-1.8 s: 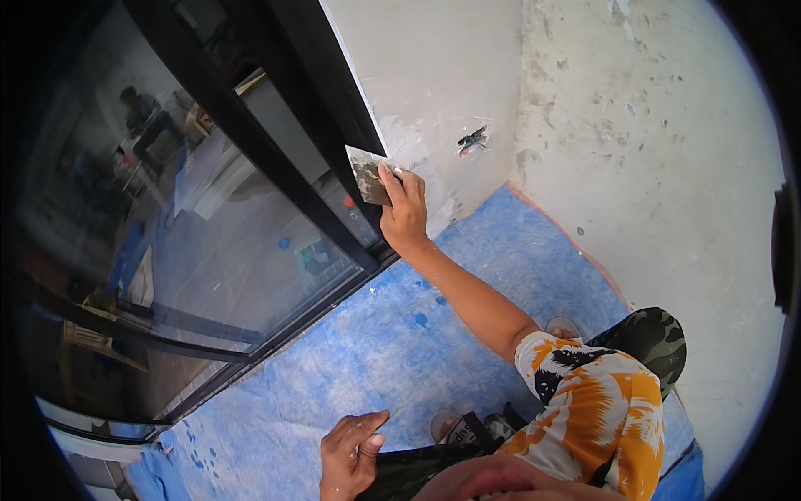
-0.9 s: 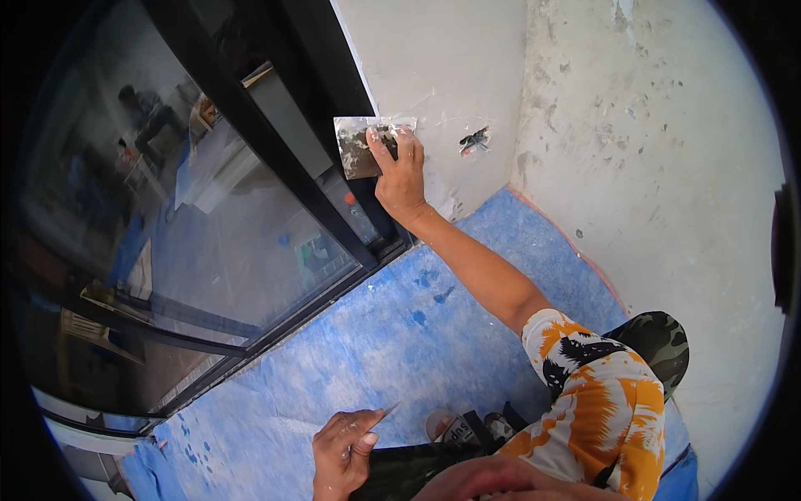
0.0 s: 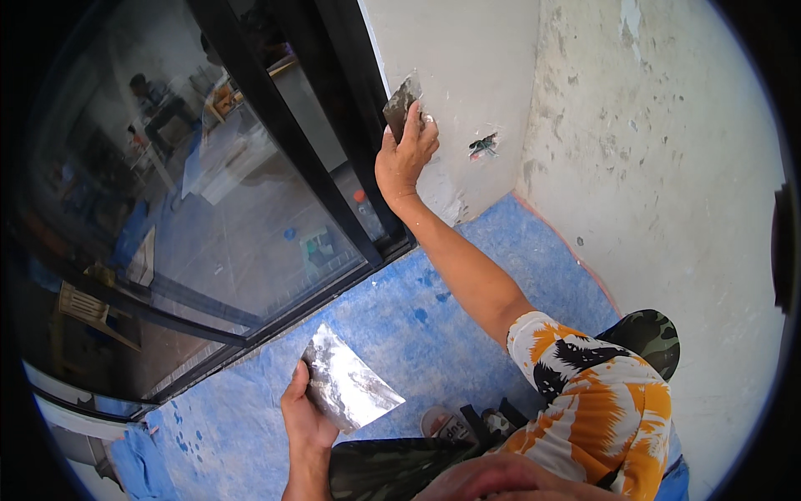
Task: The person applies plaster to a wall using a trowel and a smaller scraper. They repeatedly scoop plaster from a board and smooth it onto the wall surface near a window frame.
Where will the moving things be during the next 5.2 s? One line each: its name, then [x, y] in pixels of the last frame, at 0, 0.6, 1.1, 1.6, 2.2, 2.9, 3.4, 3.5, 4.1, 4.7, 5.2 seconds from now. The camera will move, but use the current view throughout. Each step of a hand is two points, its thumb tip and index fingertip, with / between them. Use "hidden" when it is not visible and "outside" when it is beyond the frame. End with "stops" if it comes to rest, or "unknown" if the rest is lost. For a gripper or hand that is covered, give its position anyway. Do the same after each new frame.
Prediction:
smaller metal plaster scraper blade: [403, 108] [371, 281] [337, 246] [356, 317] [346, 299] [306, 374] [379, 290] [434, 225] [522, 102] [493, 153] [423, 235]
wide metal plaster trowel blade: [348, 381] [298, 343] [299, 486] outside outside [264, 430] [309, 365] [294, 376] [308, 434] [326, 368] [314, 349]
left hand: [297, 364]/[319, 351] [256, 362]/[266, 329] [309, 493]/[303, 491] outside outside [277, 467]/[254, 446] [299, 384]/[297, 369] [260, 387]/[268, 367] [296, 423]/[294, 408] [296, 361]/[312, 349] [300, 342]/[313, 321]
right hand: [392, 135]/[418, 104] [377, 298]/[359, 284] [348, 231]/[333, 238] [355, 307]/[350, 311] [347, 288]/[343, 294] [315, 360]/[304, 360] [402, 276]/[383, 271] [465, 220]/[445, 212] [520, 119]/[529, 109] [513, 168]/[495, 164] [456, 237]/[441, 225]

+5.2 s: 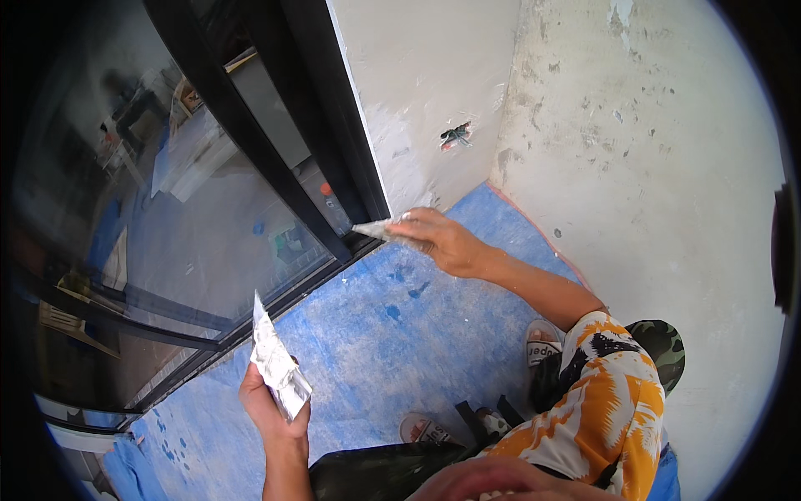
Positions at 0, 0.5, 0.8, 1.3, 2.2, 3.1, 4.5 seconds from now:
smaller metal plaster scraper blade: [390, 232] [501, 105] [505, 102] [505, 89] [510, 88] [480, 94] [375, 310]
wide metal plaster trowel blade: [278, 361] [285, 369] [287, 368] [289, 369] [287, 370] [284, 375] [251, 346]
left hand: [263, 353]/[275, 331] [251, 361]/[262, 340] [253, 359]/[264, 338] [255, 361]/[265, 340] [254, 364]/[265, 343] [253, 367]/[263, 346] [226, 349]/[225, 337]
right hand: [426, 233]/[409, 221] [499, 113]/[503, 102] [504, 108]/[509, 98] [500, 105]/[504, 93] [503, 103]/[508, 87] [472, 119]/[481, 97] [399, 300]/[378, 297]

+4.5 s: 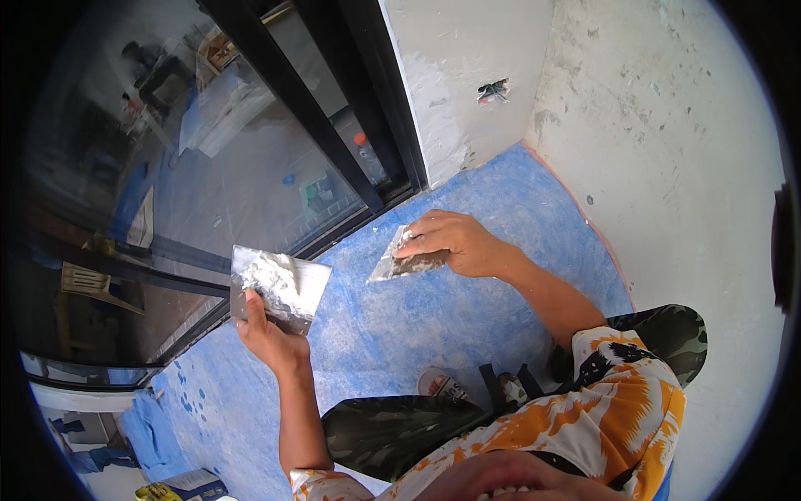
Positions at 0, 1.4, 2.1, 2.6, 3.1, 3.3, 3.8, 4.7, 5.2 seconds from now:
smaller metal plaster scraper blade: [407, 256] [402, 98] [473, 95] [471, 85] [405, 62] [489, 53] [492, 60] [452, 77] [419, 118]
wide metal plaster trowel blade: [278, 288] [324, 349] [323, 355] [323, 357] [327, 353] [321, 360] [326, 361] stops
left hand: [252, 290]/[252, 279] [284, 353]/[285, 328] [282, 358]/[284, 335] [285, 358]/[286, 334] [285, 354]/[291, 331] [280, 358]/[284, 339] [285, 358]/[292, 338] [286, 359]/[293, 336] [283, 364]/[288, 342]
right hand: [432, 246]/[411, 242] [410, 125]/[422, 98] [452, 103]/[466, 92] [452, 97]/[466, 80] [411, 96]/[419, 60] [476, 79]/[490, 53] [475, 81]/[489, 61] [436, 93]/[456, 83] [411, 144]/[434, 118]

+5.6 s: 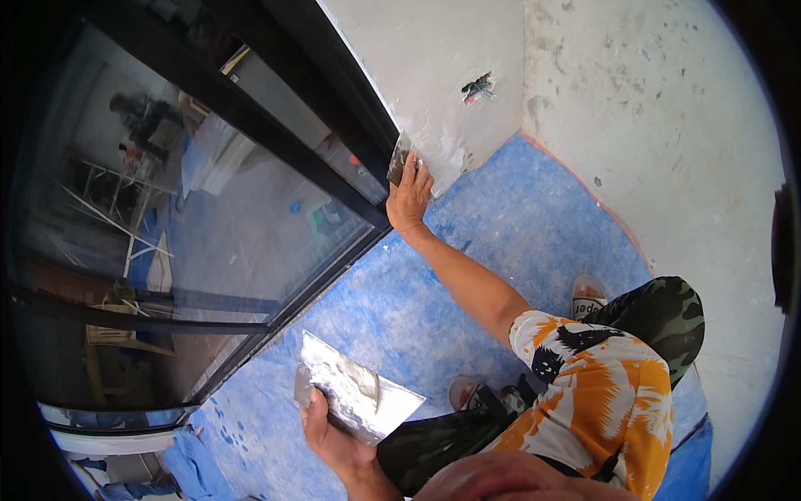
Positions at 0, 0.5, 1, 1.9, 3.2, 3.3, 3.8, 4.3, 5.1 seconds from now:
smaller metal plaster scraper blade: [400, 160] [367, 105] [441, 158] [410, 168] [444, 165] [449, 147] [448, 158] [441, 161] [444, 171]
right hand: [399, 178]/[420, 150] [368, 149]/[383, 115] [418, 175]/[437, 155] [415, 186]/[426, 162] [430, 183]/[441, 163] [436, 165]/[448, 150] [421, 178]/[444, 156] [430, 173]/[444, 160] [424, 181]/[442, 166]

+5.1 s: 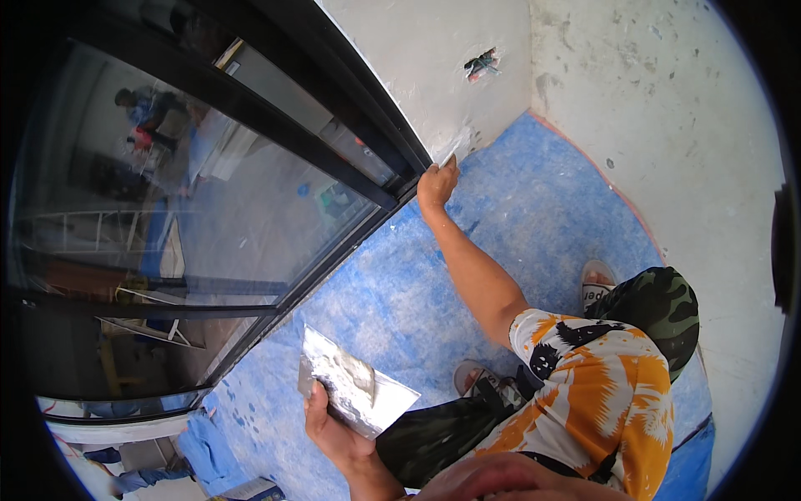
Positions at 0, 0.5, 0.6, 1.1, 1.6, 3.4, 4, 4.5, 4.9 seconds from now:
smaller metal plaster scraper blade: [449, 153] [384, 90] [377, 96] [409, 63] [462, 164] [492, 155] [501, 130] [471, 147] [405, 77]
wide metal plaster trowel blade: [353, 383] [352, 384] [353, 386] [356, 388] [361, 388] [279, 387] [280, 408] [281, 401] [284, 396]
left hand: [313, 385]/[321, 362] [312, 387]/[319, 364] [313, 389]/[319, 365] [316, 393]/[321, 370] [320, 389]/[324, 367] [245, 390]/[243, 369] [252, 420]/[249, 402] [253, 415]/[249, 395] [255, 407]/[257, 385]
right hand: [429, 163]/[447, 148] [369, 122]/[386, 82] [372, 131]/[380, 92] [428, 75]/[398, 65] [451, 166]/[460, 149] [490, 172]/[488, 159] [491, 146]/[496, 130] [463, 156]/[467, 142] [403, 110]/[421, 82]

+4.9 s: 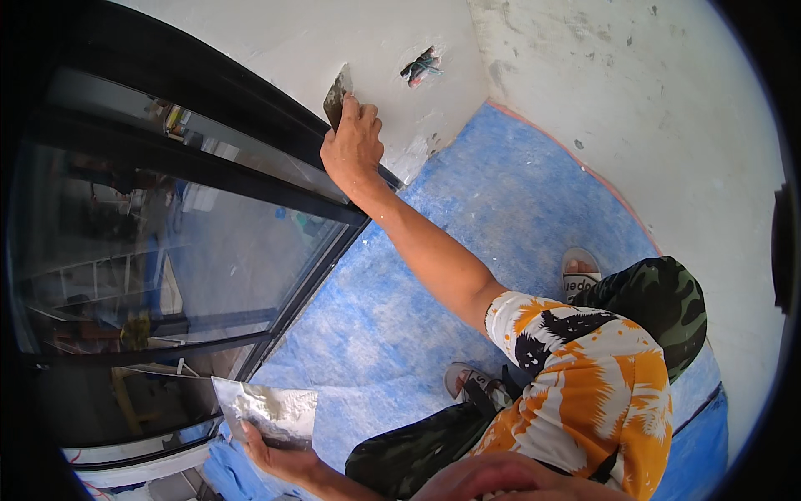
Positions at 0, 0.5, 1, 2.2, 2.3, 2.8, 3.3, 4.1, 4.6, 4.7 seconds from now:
smaller metal plaster scraper blade: [339, 98] [357, 294] [445, 99] [433, 103] [438, 103] [441, 101] [363, 313] [286, 177] [364, 311] [377, 284]
wide metal plaster trowel blade: [268, 413] [312, 352] [310, 371] [313, 375] [311, 376] [309, 376] [323, 342] [297, 359] [283, 332] [340, 314]
left hand: [242, 425]/[244, 406] [289, 351]/[298, 336] [278, 368]/[285, 345] [280, 373]/[286, 351] [278, 375]/[285, 353] [278, 374]/[285, 352] [292, 339]/[303, 324] [270, 358]/[277, 338] [290, 364]/[273, 332] [347, 349]/[331, 323]
right hand: [343, 130]/[356, 99] [389, 282]/[348, 282] [448, 98]/[445, 94] [452, 107]/[443, 99] [454, 107]/[445, 98] [459, 111]/[448, 100] [390, 295]/[360, 298] [316, 206]/[296, 177] [380, 295]/[363, 297] [384, 286]/[365, 289]

